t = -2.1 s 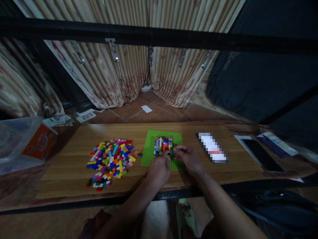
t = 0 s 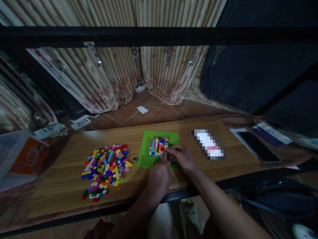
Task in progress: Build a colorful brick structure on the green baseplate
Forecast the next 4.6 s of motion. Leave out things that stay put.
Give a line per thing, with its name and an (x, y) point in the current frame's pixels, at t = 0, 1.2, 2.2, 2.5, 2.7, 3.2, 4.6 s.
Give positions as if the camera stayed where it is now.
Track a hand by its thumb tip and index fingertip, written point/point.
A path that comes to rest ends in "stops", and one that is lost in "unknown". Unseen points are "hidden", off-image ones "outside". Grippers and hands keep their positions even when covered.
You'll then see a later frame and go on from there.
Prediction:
small lime green brick: hidden hidden hidden (151, 161) (153, 163) (155, 166) hidden
left hand: (169, 163)/(165, 151) (168, 161)/(165, 153) (149, 145)/(159, 148) (142, 142)/(158, 144) (143, 142)/(159, 144) (151, 144)/(163, 147) (166, 158)/(163, 159)
right hand: (167, 148)/(169, 151) (166, 150)/(168, 154) (174, 144)/(171, 148) (163, 157)/(157, 155) (161, 160)/(154, 155) (159, 162)/(156, 157) (164, 161)/(161, 157)

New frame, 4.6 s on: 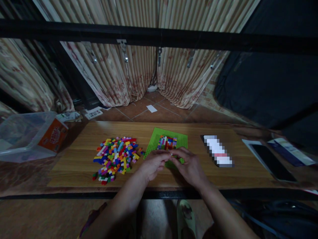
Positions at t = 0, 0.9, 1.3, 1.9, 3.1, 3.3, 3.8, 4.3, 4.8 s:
green baseplate with brick structure: (167, 147) (167, 147) (167, 147) (167, 147) (167, 147) (168, 148) (173, 149) (176, 146) (176, 146)
left hand: (175, 156)/(171, 156) (169, 148)/(168, 152) (169, 150)/(171, 151) (170, 154)/(174, 150) (164, 150)/(165, 145) (159, 149)/(161, 146) (163, 147)/(168, 150) (154, 140)/(169, 143) (157, 141)/(172, 146)
right hand: (171, 158)/(169, 154) (184, 147)/(183, 145) (173, 151)/(172, 149) (177, 148)/(177, 146) (177, 148)/(176, 146) (181, 151)/(179, 146) (187, 146)/(185, 142) (170, 159)/(164, 153) (163, 165)/(158, 163)

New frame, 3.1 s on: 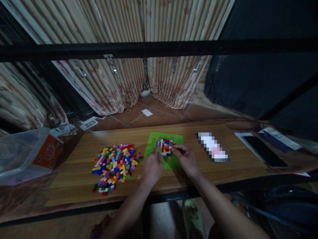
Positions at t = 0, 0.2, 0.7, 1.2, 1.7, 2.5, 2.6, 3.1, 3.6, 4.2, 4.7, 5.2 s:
green baseplate with brick structure: (164, 150) (165, 151) (169, 151) (171, 148) (171, 148) (171, 148) (171, 148) (171, 148) (171, 148) (171, 148) (171, 149) (177, 153)
small lime green brick: hidden hidden hidden (159, 164) (165, 162) (173, 159) (174, 159) (182, 153) (179, 152) (178, 151) hidden hidden
left hand: (161, 153)/(162, 148) (156, 153)/(158, 149) (160, 151)/(164, 153) (149, 145)/(165, 146) (153, 145)/(167, 148) (174, 157)/(171, 162) (176, 157)/(173, 162) (167, 151)/(167, 155) (169, 153)/(168, 152) (171, 153)/(171, 153) (163, 151)/(161, 148) (185, 169)/(184, 166)
right hand: (174, 149)/(173, 148) (178, 152)/(176, 147) (182, 147)/(180, 142) (167, 162)/(160, 157) (161, 168)/(156, 167) (174, 160)/(172, 158) (174, 161)/(172, 158) (184, 154)/(182, 153) (180, 152)/(180, 151) (179, 152)/(179, 151) (183, 148)/(181, 145) (184, 140)/(178, 143)

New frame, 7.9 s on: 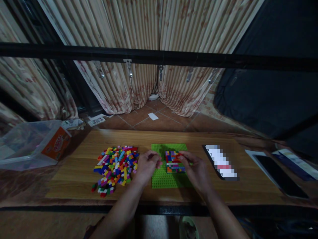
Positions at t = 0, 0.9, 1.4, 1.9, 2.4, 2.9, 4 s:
small red brick: (179, 156) (168, 157) (167, 158) (167, 158) (167, 158) (167, 158) hidden
left hand: (161, 156)/(160, 157) (164, 166)/(166, 156) (165, 168)/(166, 156) (164, 168)/(167, 159) (133, 148)/(134, 150) (133, 149)/(133, 149) (174, 164)/(171, 169)
right hand: (181, 157)/(178, 153) (171, 156)/(169, 154) (173, 159)/(168, 155) (176, 164)/(168, 156) (174, 160)/(169, 155) (177, 159)/(171, 156) (177, 168)/(175, 168)

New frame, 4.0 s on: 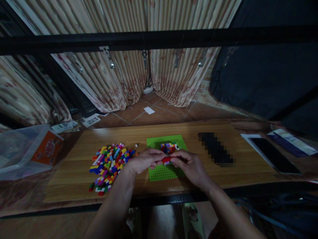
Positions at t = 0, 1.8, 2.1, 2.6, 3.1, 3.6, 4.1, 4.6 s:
long red brick: (166, 159) (168, 148) stops
small lavender brick: hidden hidden hidden hidden hidden (164, 149) (169, 150) (179, 146)
left hand: (168, 157)/(166, 161) (164, 146)/(161, 151) (166, 147)/(163, 150) (165, 147)/(163, 150) (158, 142)/(158, 146) (166, 149)/(167, 147) (170, 152)/(169, 145) (160, 150)/(162, 146)
right hand: (172, 160)/(170, 160) (174, 147)/(172, 147) (173, 146)/(173, 144) (173, 146)/(172, 143) (182, 140)/(181, 137) (170, 150)/(164, 146) (173, 150)/(169, 149) (181, 148)/(178, 147)

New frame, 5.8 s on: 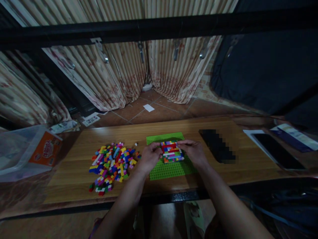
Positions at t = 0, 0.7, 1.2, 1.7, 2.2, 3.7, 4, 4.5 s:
tiny white brick: (136, 144) hidden hidden (166, 153) (181, 145) (180, 145) hidden hidden
left hand: (162, 151)/(164, 146) (137, 145)/(135, 145) (157, 146)/(157, 152) (169, 152)/(166, 158) (160, 150)/(163, 150) (167, 152)/(169, 147) (171, 154)/(172, 145) (169, 156)/(174, 145)
right hand: (177, 145)/(177, 144) (180, 143)/(180, 141) (175, 147)/(174, 144) (167, 156)/(164, 156) (183, 146)/(182, 145) (181, 143)/(180, 143) (172, 152)/(166, 149) (170, 153)/(165, 152)

